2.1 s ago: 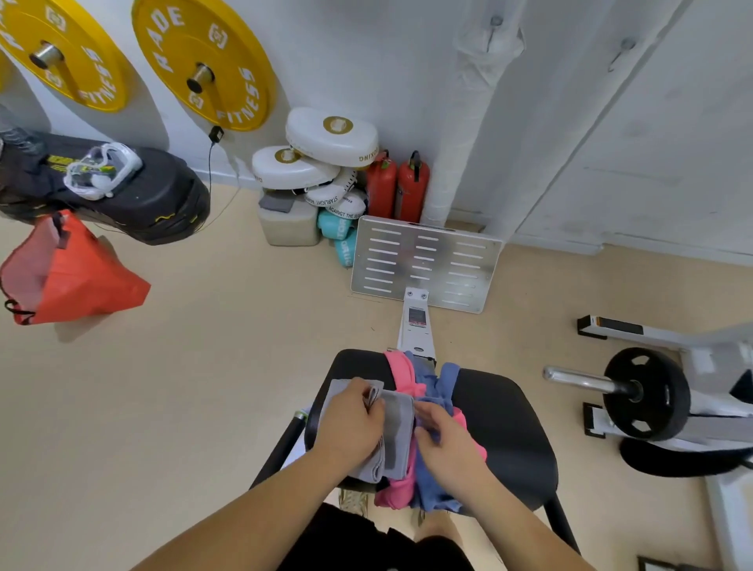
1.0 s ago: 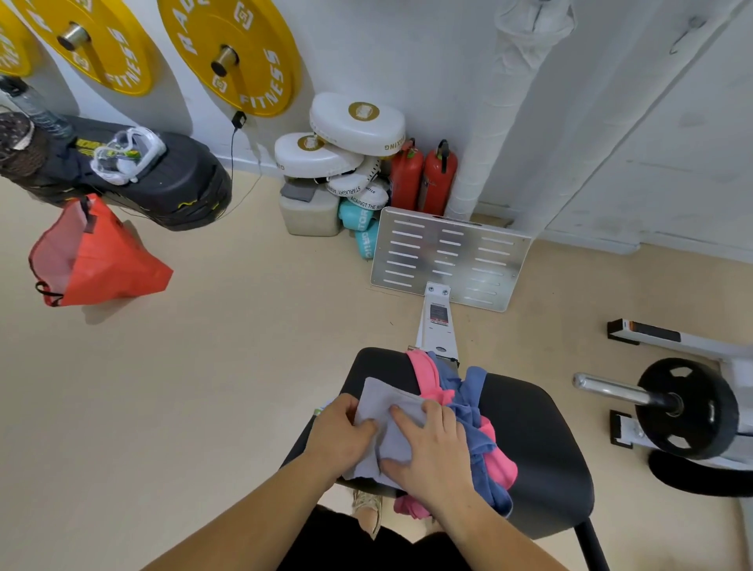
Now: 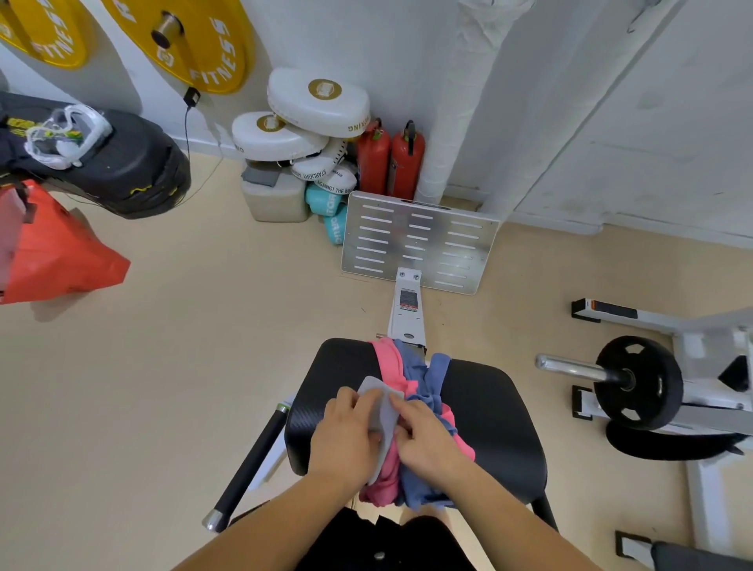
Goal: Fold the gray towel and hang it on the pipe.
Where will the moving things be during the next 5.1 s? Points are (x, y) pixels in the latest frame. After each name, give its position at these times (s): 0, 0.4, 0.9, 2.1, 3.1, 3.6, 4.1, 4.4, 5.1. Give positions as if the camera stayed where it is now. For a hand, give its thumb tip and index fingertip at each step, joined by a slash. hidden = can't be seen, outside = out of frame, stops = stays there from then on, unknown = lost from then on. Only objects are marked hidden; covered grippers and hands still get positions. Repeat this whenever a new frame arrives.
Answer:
gray towel: (384, 418) (386, 413) (407, 524) outside outside outside outside outside outside
left hand: (376, 428)/(378, 391) (383, 446)/(375, 402) (370, 550)/(392, 492) outside outside outside outside outside outside
right hand: (402, 431)/(391, 393) (406, 433)/(405, 407) (430, 566)/(436, 506) outside outside outside outside outside outside

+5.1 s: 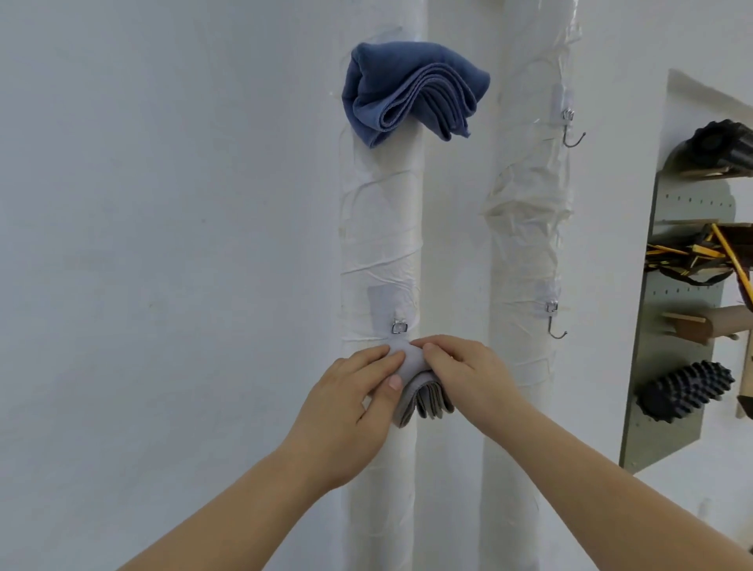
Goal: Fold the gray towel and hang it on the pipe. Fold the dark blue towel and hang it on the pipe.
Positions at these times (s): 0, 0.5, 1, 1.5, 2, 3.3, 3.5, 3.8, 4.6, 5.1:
left hand: (395, 377)/(407, 349) (379, 351)/(387, 331) outside unknown
right hand: (429, 345)/(407, 346) (447, 326)/(433, 322) (438, 570)/(428, 558) unknown

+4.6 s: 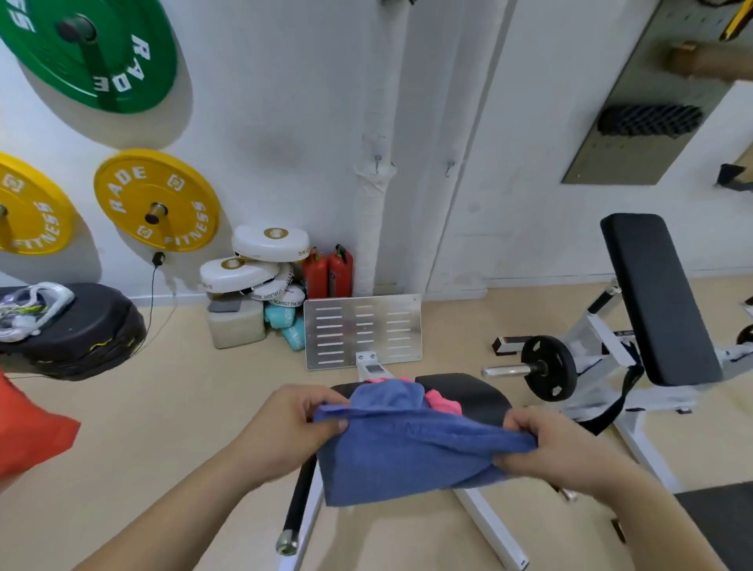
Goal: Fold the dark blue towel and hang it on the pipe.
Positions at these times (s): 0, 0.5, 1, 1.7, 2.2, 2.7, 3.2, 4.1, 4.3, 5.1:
dark blue towel: (406, 447) (475, 245) (462, 408) (473, 477) (459, 436) (424, 401) (412, 415) (418, 385) (421, 369) (400, 318)
left hand: (337, 424)/(355, 421) (364, 196)/(389, 167) (397, 418)/(405, 433) (400, 530)/(425, 539) (392, 437)/(405, 448) (362, 358)/(367, 369) (361, 377)/(360, 379) (379, 350)/(375, 347) (379, 342)/(367, 333) (370, 341)/(353, 328)
right hand: (500, 467)/(522, 458) (581, 183)/(601, 175) (551, 432)/(560, 434) (571, 509)/(588, 522) (540, 415)/(538, 423) (469, 348)/(466, 351) (449, 364)/(448, 367) (460, 350)/(463, 354) (468, 337)/(465, 336) (479, 316)/(480, 310)

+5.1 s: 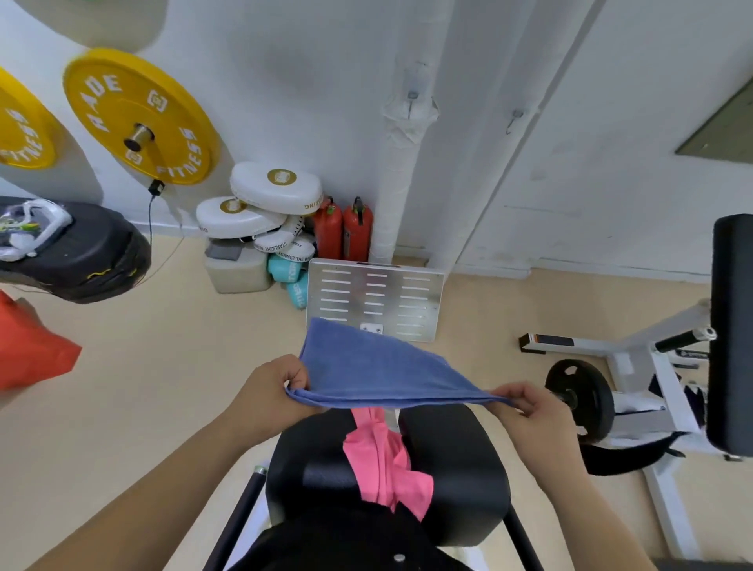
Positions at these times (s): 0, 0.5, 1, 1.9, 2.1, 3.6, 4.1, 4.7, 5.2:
dark blue towel: (374, 371) (374, 468) (393, 514) (382, 458) (381, 459) (338, 443) (343, 448) (339, 443) (336, 460)
left hand: (317, 411)/(291, 396) (276, 527)/(274, 522) outside (318, 434)/(307, 431) (321, 435)/(312, 432) (356, 437)/(357, 441) (349, 427)/(343, 455) (355, 452)/(361, 434) (311, 463)/(288, 450)
right hand: (487, 405)/(490, 399) (479, 525)/(471, 523) (493, 557)/(494, 561) (445, 433)/(444, 431) (440, 435)/(446, 434) (387, 451)/(379, 443) (372, 440)/(370, 441) (376, 416)/(384, 431) (365, 423)/(368, 426)

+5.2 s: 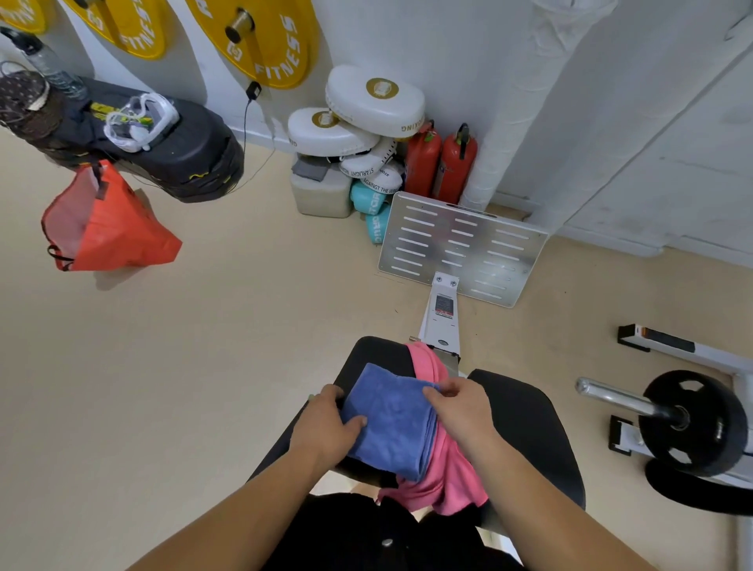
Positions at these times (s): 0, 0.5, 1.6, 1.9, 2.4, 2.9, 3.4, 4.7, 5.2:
dark blue towel: (391, 420) (388, 420) (432, 428) (443, 451) (430, 532) (197, 377) (86, 199) outside outside
left hand: (364, 417)/(343, 395) (375, 420)/(367, 394) (431, 448)/(431, 385) (413, 529)/(464, 448) outside outside outside outside unknown
right hand: (430, 391)/(432, 395) (385, 435)/(394, 390) (451, 446)/(462, 395) (447, 548)/(453, 432) outside outside outside outside unknown

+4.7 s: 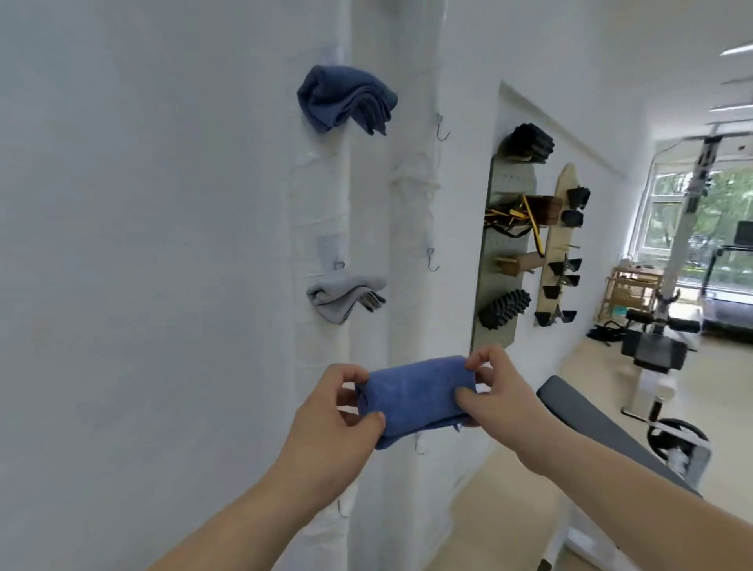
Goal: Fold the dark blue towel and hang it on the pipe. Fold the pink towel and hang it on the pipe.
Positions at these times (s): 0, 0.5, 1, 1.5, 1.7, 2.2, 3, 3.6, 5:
dark blue towel: (414, 398) (453, 275) (424, 275) (430, 282) (429, 282) (431, 284) (427, 284) (427, 284) hidden
left hand: (379, 413)/(375, 380) (447, 271)/(442, 256) (422, 261)/(418, 253) (430, 272)/(437, 264) (432, 275)/(438, 272) (443, 274)/(437, 260) (436, 300)/(429, 278) outside outside
right hand: (463, 393)/(467, 372) (476, 258)/(484, 245) (445, 251)/(444, 244) (442, 255)/(448, 266) (443, 255)/(437, 257) (449, 260)/(444, 278) (455, 273)/(451, 269) (456, 552)/(447, 553) unknown

